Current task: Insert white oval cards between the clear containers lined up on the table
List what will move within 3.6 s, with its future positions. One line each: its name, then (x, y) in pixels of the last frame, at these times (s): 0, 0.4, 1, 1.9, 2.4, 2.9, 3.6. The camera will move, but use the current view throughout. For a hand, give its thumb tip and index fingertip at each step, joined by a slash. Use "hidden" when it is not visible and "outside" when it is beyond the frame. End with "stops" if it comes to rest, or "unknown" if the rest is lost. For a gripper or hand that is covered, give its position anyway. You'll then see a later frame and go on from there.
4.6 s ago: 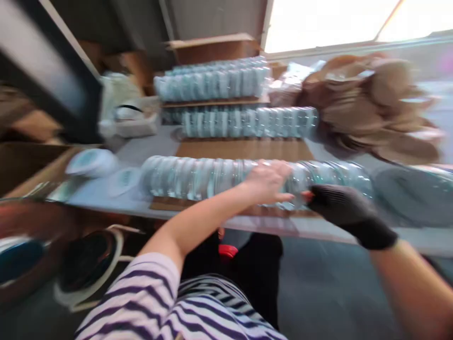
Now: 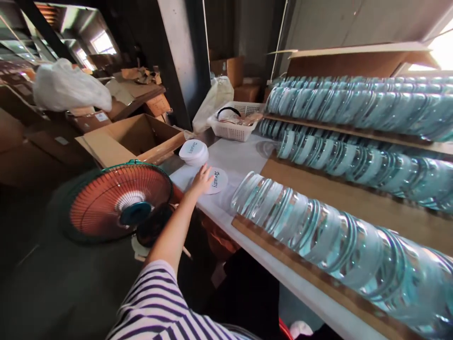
stack of white oval cards: (215, 180) (214, 185) (208, 203) (292, 237) outside outside outside
left hand: (213, 173)/(211, 166) (219, 182)/(217, 173) (184, 200)/(192, 200) (297, 252)/(285, 232) outside outside outside

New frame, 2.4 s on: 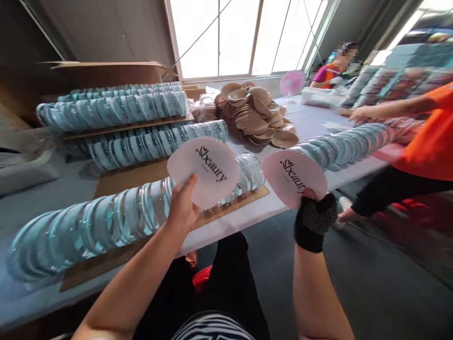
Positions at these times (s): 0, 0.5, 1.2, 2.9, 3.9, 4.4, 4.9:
stack of white oval cards: (203, 172) (243, 141) (243, 143) (213, 161) (220, 149) (222, 150) (219, 146)
white oval card: (294, 178) (277, 170) hidden hidden hidden hidden hidden
white oval card: hidden hidden hidden (292, 145) (247, 183) hidden hidden
left hand: (196, 171)/(194, 164) (236, 142)/(237, 137) (236, 144)/(238, 141) (209, 161)/(206, 157) (215, 150)/(214, 145) (215, 150)/(215, 145) (218, 149)/(218, 145)
right hand: (300, 186)/(303, 189) (293, 168)/(294, 169) (259, 171)/(259, 172) (278, 167)/(284, 162) (254, 181)/(257, 181) (241, 190)/(241, 192) (251, 145)/(251, 138)

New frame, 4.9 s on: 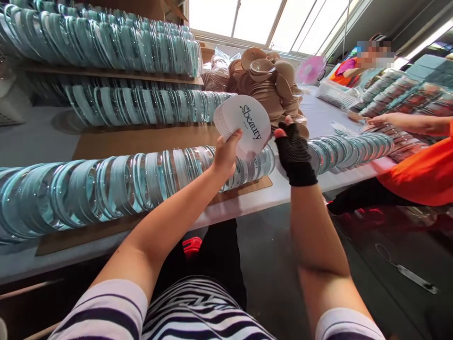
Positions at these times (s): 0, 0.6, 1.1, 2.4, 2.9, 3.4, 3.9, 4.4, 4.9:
stack of white oval cards: (243, 126) (231, 116) (216, 126) (203, 119) (190, 129) (190, 129) (192, 130) (191, 126) (155, 121)
white oval card: hidden (288, 160) (234, 164) hidden hidden hidden hidden hidden hidden
white oval card: hidden hidden hidden (219, 118) (232, 191) (218, 173) hidden hidden hidden
left hand: (240, 130)/(241, 124) (222, 121)/(221, 114) (209, 128)/(207, 121) (204, 131)/(205, 128) (183, 129)/(182, 123) (182, 130)/(182, 124) (182, 131)/(182, 125) (187, 130)/(185, 123) (150, 125)/(149, 117)
right hand: (280, 132)/(278, 124) (307, 177)/(309, 173) (241, 174)/(244, 170) (230, 146)/(234, 135) (246, 210)/(248, 198) (222, 187)/(227, 179) (212, 183)/(213, 186) (224, 138)/(230, 122) (234, 178)/(254, 162)

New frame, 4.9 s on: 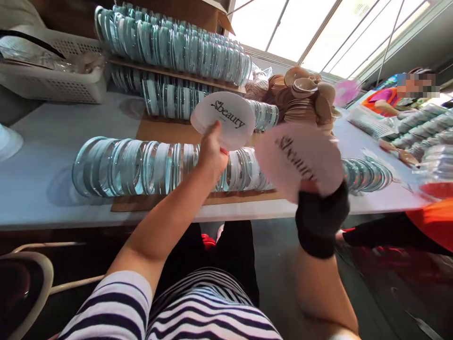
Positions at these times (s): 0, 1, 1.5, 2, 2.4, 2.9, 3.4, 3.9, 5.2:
stack of white oval cards: (224, 120) (220, 124) (221, 118) (199, 114) (192, 116) (192, 118) (193, 117) (190, 117) (165, 107)
white oval card: hidden hidden hidden (291, 130) (224, 181) (218, 168) hidden hidden hidden
left hand: (222, 122)/(217, 116) (213, 124)/(208, 118) (218, 123)/(216, 115) (197, 119)/(195, 109) (186, 116)/(182, 108) (185, 118)/(183, 111) (186, 118)/(183, 110) (180, 116)/(179, 108) (160, 109)/(160, 99)
right hand: (296, 179)/(310, 169) (235, 182)/(234, 182) unknown

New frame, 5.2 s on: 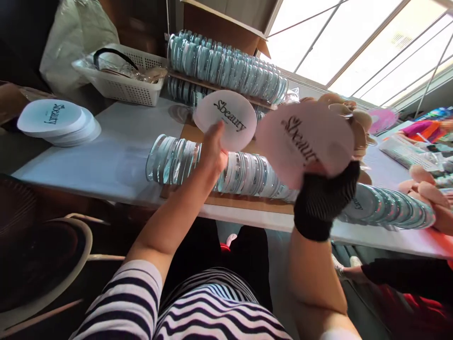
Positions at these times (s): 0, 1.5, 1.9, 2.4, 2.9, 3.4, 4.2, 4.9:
stack of white oval cards: (225, 120) (218, 123) (211, 123) (188, 116) (188, 118) (188, 117) (190, 115) (106, 124)
white oval card: hidden hidden (222, 128) (221, 190) (215, 175) hidden hidden hidden
left hand: (223, 121)/(222, 113) (215, 125)/(217, 118) (214, 132)/(215, 127) (180, 115)/(178, 105) (183, 119)/(180, 108) (182, 118)/(179, 108) (188, 119)/(186, 109) (112, 119)/(104, 107)
right hand: (301, 164)/(314, 151) (248, 155)/(248, 156) (232, 146)/(236, 127) (230, 198)/(234, 176) (219, 173)/(222, 173) (215, 174)/(216, 175) (226, 148)/(231, 138) (250, 151)/(264, 135)

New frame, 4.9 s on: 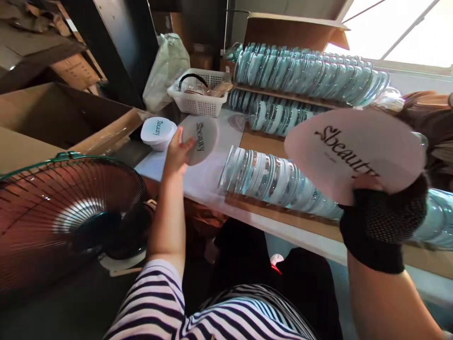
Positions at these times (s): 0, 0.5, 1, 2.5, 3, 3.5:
stack of white oval cards: (197, 138) (194, 166) (194, 166) (194, 166) (197, 165) (193, 185)
white oval card: (352, 156) (281, 190) hidden hidden hidden hidden
left hand: (201, 134)/(196, 124) (246, 165)/(244, 146) (254, 171)/(255, 156) (250, 163)/(254, 156) (205, 157)/(206, 146) (161, 189)/(166, 188)
right hand: (355, 173)/(378, 154) (294, 201)/(305, 171) unknown

